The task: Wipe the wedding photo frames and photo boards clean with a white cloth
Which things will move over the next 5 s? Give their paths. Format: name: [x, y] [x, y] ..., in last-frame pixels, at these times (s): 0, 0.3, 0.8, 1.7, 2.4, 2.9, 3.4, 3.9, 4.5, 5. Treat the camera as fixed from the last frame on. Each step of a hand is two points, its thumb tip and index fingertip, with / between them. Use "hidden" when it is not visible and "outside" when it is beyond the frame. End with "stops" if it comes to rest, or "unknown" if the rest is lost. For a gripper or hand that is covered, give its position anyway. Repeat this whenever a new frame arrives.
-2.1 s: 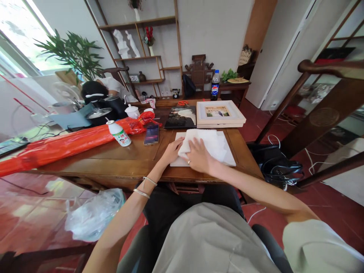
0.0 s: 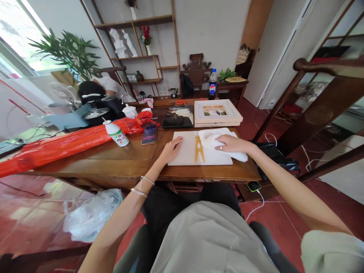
white cloth: [221, 143] [218, 136] [222, 148] [222, 145] [230, 159] [218, 136] [224, 153] [218, 141] [210, 136] [211, 153]
right hand: [217, 148]/[215, 148] [210, 140]/[208, 140] [218, 155]/[213, 156] [216, 155]/[213, 156] [218, 164]/[215, 165] [211, 148]/[207, 146] [216, 163]/[212, 162] [205, 151]/[204, 150] [197, 145]/[194, 143] [202, 167]/[198, 164]

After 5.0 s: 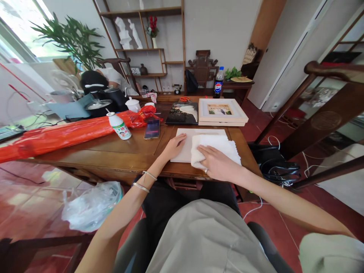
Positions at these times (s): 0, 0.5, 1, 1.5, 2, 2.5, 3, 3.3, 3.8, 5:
white cloth: [215, 152] [210, 137] [202, 146] [202, 155] [207, 137] [207, 148] [190, 131] [217, 133] [234, 155] [221, 135]
right hand: [205, 165]/[201, 162] [196, 147]/[196, 146] [188, 154]/[187, 151] [190, 169]/[188, 162] [195, 146]/[195, 146] [203, 156]/[197, 155] [182, 130]/[181, 131] [208, 130]/[207, 132] [231, 161]/[219, 158] [212, 137]/[211, 134]

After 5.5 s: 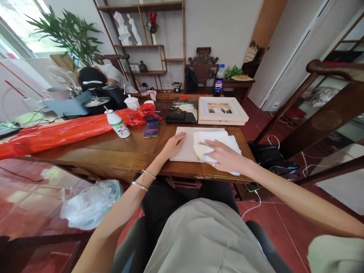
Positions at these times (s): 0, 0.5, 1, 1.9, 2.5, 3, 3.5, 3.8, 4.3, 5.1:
white cloth: [217, 149] [211, 137] [209, 134] [205, 143] [205, 144] [196, 130] [226, 134] [197, 131] [225, 137] [212, 137]
right hand: [212, 160]/[206, 158] [204, 150]/[198, 148] [196, 144]/[195, 145] [193, 149]/[188, 150] [191, 145]/[189, 146] [184, 126]/[186, 124] [214, 130]/[214, 130] [186, 130]/[186, 130] [216, 137]/[214, 135] [205, 150]/[199, 148]

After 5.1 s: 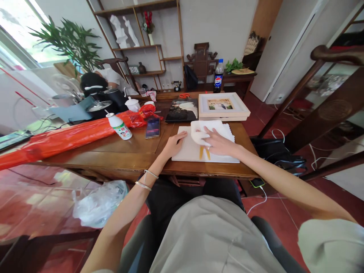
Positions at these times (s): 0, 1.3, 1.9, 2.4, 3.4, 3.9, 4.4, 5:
white cloth: [212, 134] [212, 130] [206, 135] [200, 151] [195, 127] [224, 130] [234, 152] [239, 154]
right hand: [205, 147]/[199, 146] [201, 134]/[201, 127] [194, 146]/[189, 139] [187, 162]/[184, 155] [185, 126]/[183, 125] [214, 127]/[212, 127] [223, 154]/[219, 153] [236, 155]/[220, 153]

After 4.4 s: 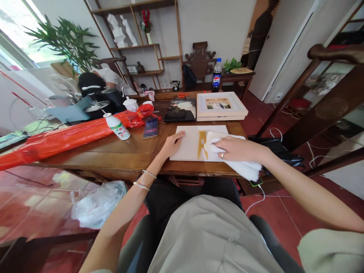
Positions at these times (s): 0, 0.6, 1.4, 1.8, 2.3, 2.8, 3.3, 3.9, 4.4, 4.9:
white cloth: [232, 152] [237, 153] [216, 149] [209, 131] [206, 144] [200, 149] [201, 138] [204, 133] [201, 149] [189, 128]
right hand: [221, 153]/[217, 152] [234, 154]/[218, 152] [211, 161]/[200, 160] [202, 140]/[193, 140] [198, 151]/[190, 151] [188, 164]/[181, 157] [188, 149]/[185, 144] [195, 140]/[190, 139] [189, 162]/[184, 155] [180, 130]/[177, 129]

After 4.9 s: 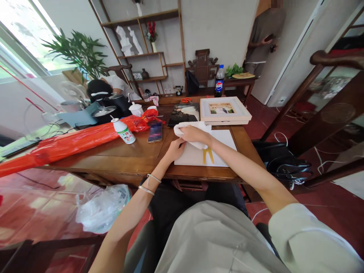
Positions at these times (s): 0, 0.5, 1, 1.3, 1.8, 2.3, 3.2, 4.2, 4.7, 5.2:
white cloth: [193, 133] [216, 134] [215, 132] [234, 140] [231, 138] [239, 158] [238, 162] [228, 147] [221, 159] [218, 143]
right hand: [184, 135]/[181, 133] [205, 134]/[202, 132] [205, 132]/[202, 131] [227, 145]/[220, 140] [226, 143]/[218, 141] [239, 167]/[225, 163] [242, 177]/[224, 172] [220, 151]/[212, 148] [209, 176]/[205, 171] [207, 155]/[204, 152]

